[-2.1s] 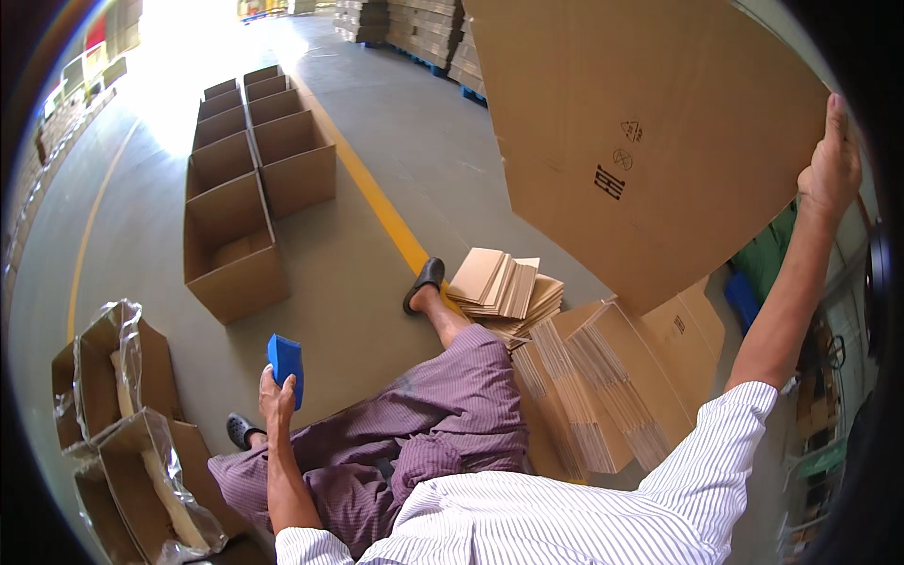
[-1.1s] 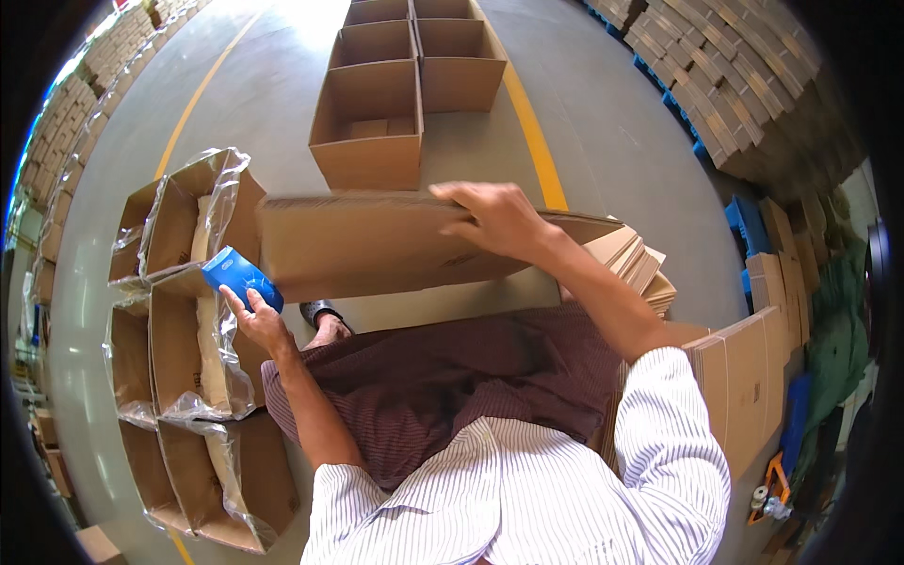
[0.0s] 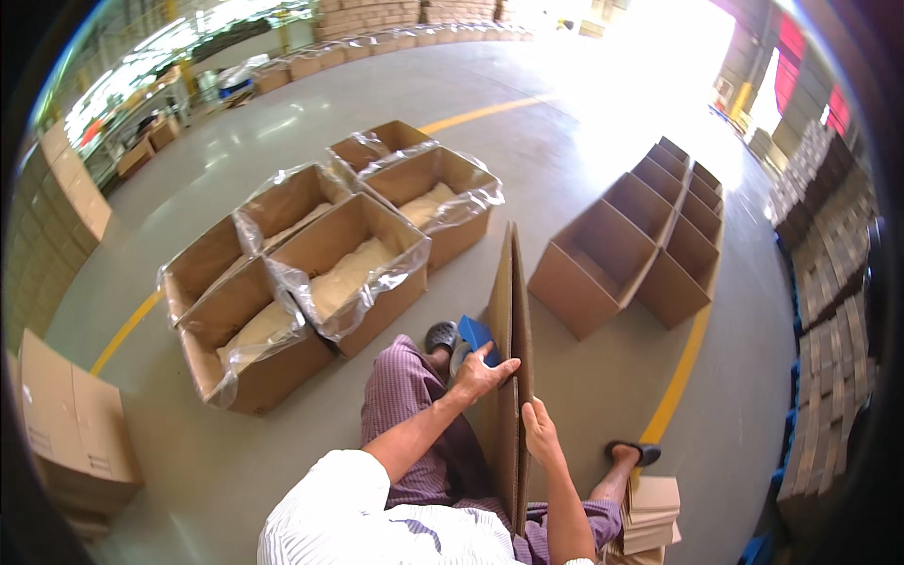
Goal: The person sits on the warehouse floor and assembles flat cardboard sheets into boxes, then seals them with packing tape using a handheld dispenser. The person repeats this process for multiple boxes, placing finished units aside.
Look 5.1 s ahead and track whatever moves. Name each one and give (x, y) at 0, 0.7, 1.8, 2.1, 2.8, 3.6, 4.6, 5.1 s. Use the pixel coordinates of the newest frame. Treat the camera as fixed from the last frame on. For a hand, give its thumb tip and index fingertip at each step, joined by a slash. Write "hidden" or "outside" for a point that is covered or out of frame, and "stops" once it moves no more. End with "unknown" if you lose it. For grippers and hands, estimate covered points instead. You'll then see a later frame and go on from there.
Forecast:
brown cardboard box: (508, 370) (530, 380) (578, 402) (570, 402) (555, 427) (548, 428) (541, 432) (537, 440)
blue tape dispenser: (473, 346) (441, 348) (493, 311) (477, 313) (506, 364) (484, 365) (488, 325) (500, 329)
left hand: (519, 362)/(488, 344) (463, 388)/(471, 361) (524, 354)/(505, 323) (486, 353)/(500, 329) (505, 412)/(519, 384) (464, 402)/(492, 392) (499, 334)/(497, 328) (512, 361)/(516, 343)
right hand: (524, 407)/(526, 392) (591, 390)/(601, 371) (608, 485)/(615, 479) (603, 492)/(627, 472) (531, 467)/(537, 447) (508, 452)/(513, 427) (565, 457)/(574, 447) (600, 465)/(605, 471)

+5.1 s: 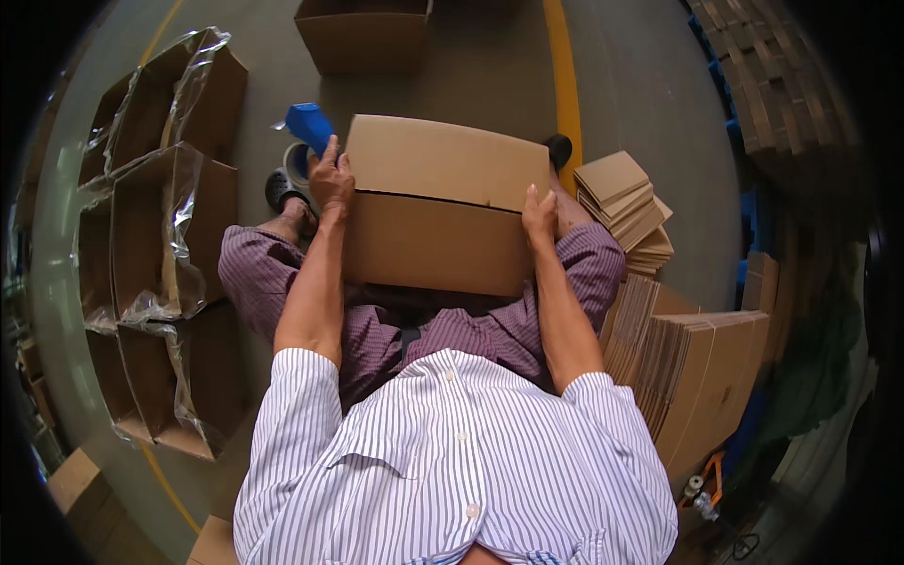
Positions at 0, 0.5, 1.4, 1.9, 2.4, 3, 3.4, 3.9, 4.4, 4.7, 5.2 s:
brown cardboard box: (441, 205) (419, 219) (420, 213) (405, 217) (421, 216) (437, 218) (437, 217) (429, 215) (433, 218) (424, 220) (425, 228)
blue tape dispenser: (307, 140) (277, 160) (285, 177) (270, 136) (396, 119) (483, 112) (493, 123) (492, 110) (493, 104) (489, 101) (389, 121)
left hand: (346, 155)/(335, 135) (310, 176)/(300, 155) (312, 188)/(305, 171) (298, 159)/(297, 138) (384, 168)/(408, 147) (493, 138)/(481, 133) (486, 147)/(488, 148) (490, 137)/(493, 136) (491, 135)/(497, 134) (486, 134)/(492, 132) (385, 164)/(401, 144)
right hand: (531, 185)/(542, 187) (504, 207)/(523, 201) (514, 165)/(523, 175) (488, 189)/(501, 192) (495, 198)/(514, 194) (494, 231)/(507, 222) (497, 237)/(507, 225) (499, 237)/(509, 225) (500, 239)/(512, 223) (502, 237)/(513, 222) (509, 235)/(518, 224)

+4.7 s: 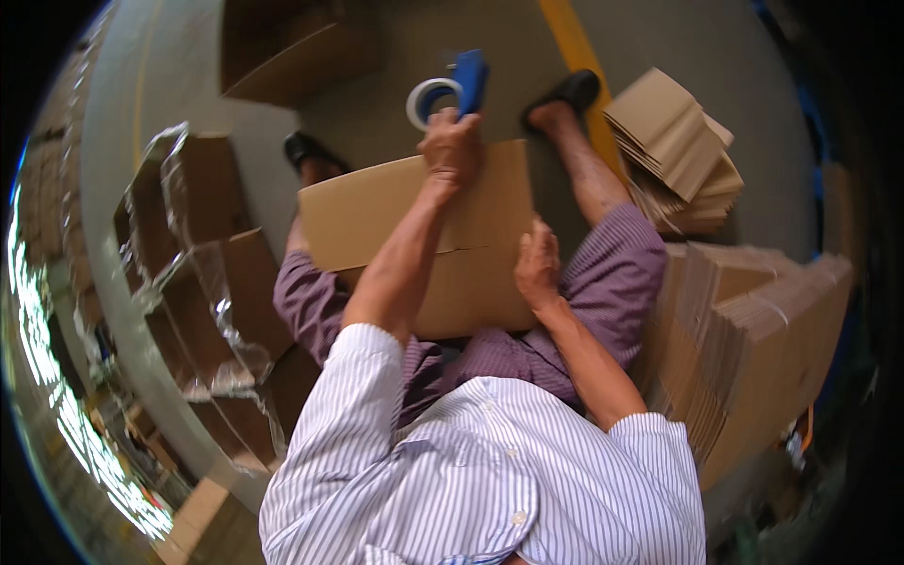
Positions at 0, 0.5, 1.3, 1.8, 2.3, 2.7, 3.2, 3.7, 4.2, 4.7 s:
blue tape dispenser: (452, 90) (338, 187) (390, 222) stops
left hand: (471, 125)/(478, 119) (361, 221)/(365, 197) (299, 237)/(309, 229) (323, 279)/(333, 280) (342, 266)/(332, 268) (338, 264)/(325, 267) (335, 258)/(337, 257) (326, 195)/(320, 183) (352, 181)/(350, 183) (344, 194)/(342, 195)
right hand: (526, 239)/(536, 216) (535, 233)/(544, 215) (526, 201)/(541, 206) (526, 203)/(541, 207) (526, 207)/(541, 208) (526, 208)/(540, 204) (532, 207)/(547, 205) (531, 210)/(546, 203) (535, 220)/(549, 212) (518, 215)/(529, 207)

